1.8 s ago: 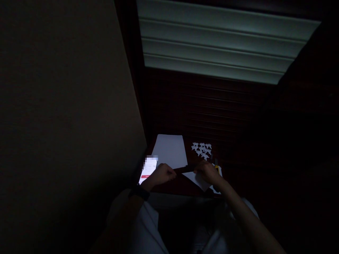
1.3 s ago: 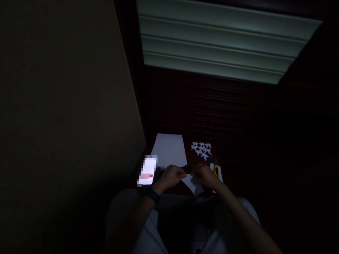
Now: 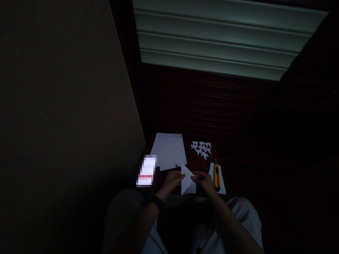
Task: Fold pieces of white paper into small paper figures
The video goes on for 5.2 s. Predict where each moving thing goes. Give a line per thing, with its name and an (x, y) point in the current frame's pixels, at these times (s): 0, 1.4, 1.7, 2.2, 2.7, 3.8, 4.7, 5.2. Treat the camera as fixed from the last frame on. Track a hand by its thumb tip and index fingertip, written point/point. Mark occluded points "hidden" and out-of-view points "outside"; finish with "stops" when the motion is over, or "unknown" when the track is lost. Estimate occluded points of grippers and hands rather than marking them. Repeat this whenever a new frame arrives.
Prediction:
folded white paper piece: (188, 180) (188, 182) (188, 181) (188, 180) (187, 184) (183, 188) (183, 194) (184, 194)
left hand: (185, 174)/(186, 175) (185, 182)/(185, 174) (183, 179)/(184, 175) (183, 178)/(184, 176) (186, 179)/(187, 178) (182, 182)/(184, 179) (188, 182)/(188, 183) (188, 182)/(187, 186)
right hand: (194, 177)/(193, 173) (192, 182)/(191, 174) (195, 176)/(192, 174) (197, 175)/(195, 178) (195, 176)/(193, 174) (197, 180)/(194, 178) (192, 181)/(192, 182) (194, 177)/(195, 181)

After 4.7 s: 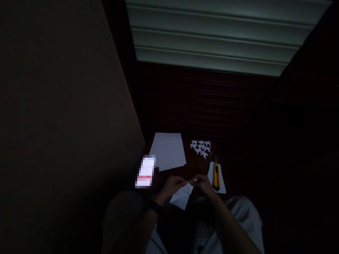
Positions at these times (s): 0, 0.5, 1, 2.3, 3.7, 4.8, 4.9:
folded white paper piece: (182, 195) (184, 194) (187, 184) (188, 184) (187, 186) stops
left hand: (187, 182)/(188, 183) (187, 182)/(187, 186) (184, 180)/(186, 176) (182, 179)/(184, 177) (185, 180)/(185, 175) (185, 178)/(187, 182) unknown

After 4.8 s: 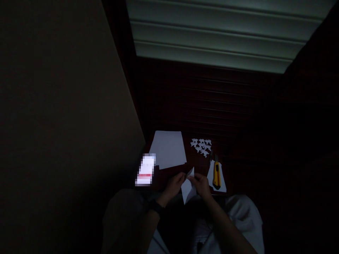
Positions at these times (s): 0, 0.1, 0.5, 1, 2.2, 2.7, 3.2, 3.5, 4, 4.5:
folded white paper piece: (188, 186) (188, 186) (190, 181) (187, 174) (185, 181) stops
right hand: (190, 177)/(189, 177) (191, 177)/(190, 176) (194, 172)/(194, 170) (192, 169)/(193, 167) (190, 172)/(188, 171) (188, 174)/(188, 170) (188, 172)/(189, 169) (188, 173)/(188, 168) stops

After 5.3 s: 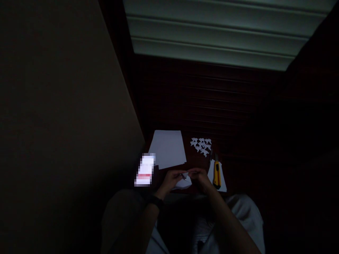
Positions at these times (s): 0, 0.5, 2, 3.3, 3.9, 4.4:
right hand: (190, 175)/(189, 172) (191, 176)/(190, 173) (189, 174)/(190, 169) (191, 176)/(188, 175) (190, 175)/(192, 172) (190, 178)/(191, 178)

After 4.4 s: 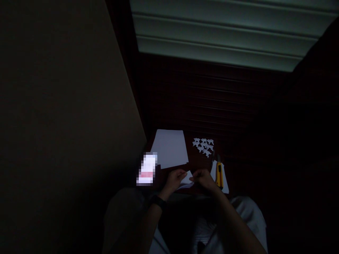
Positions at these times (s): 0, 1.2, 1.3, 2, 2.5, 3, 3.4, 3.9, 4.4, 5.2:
folded white paper piece: (186, 180) (185, 189) (185, 189) (185, 185) (185, 184) (185, 183) (186, 183) (186, 179) (186, 182) (188, 178)
right hand: (191, 178)/(193, 179) (189, 176)/(189, 176) (189, 176)/(189, 176) (191, 179)/(195, 182) (192, 178)/(194, 180) (191, 175)/(193, 177) (191, 171)/(191, 174) (190, 173)/(192, 176) (190, 177)/(191, 175) (194, 173)/(195, 169)

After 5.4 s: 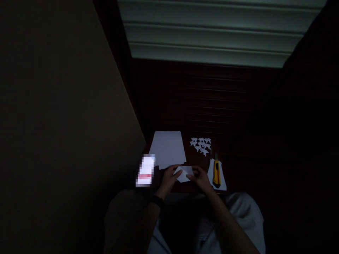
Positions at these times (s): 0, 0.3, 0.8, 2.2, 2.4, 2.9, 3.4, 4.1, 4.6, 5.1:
left hand: (181, 171)/(182, 167) (184, 175)/(182, 166) (184, 174)/(181, 165) (184, 173)/(182, 166) (183, 172)/(182, 167) (183, 172)/(183, 170) (182, 172)/(184, 172) (186, 174)/(187, 175) (184, 172)/(185, 172) (185, 173)/(186, 172)
right hand: (190, 175)/(191, 168) (193, 171)/(193, 169) (197, 169)/(193, 170) (193, 177)/(192, 171) (195, 170)/(191, 170) (193, 173)/(191, 170) (194, 178)/(190, 175) (194, 175)/(193, 167) (194, 173)/(195, 171) (192, 172)/(190, 173)

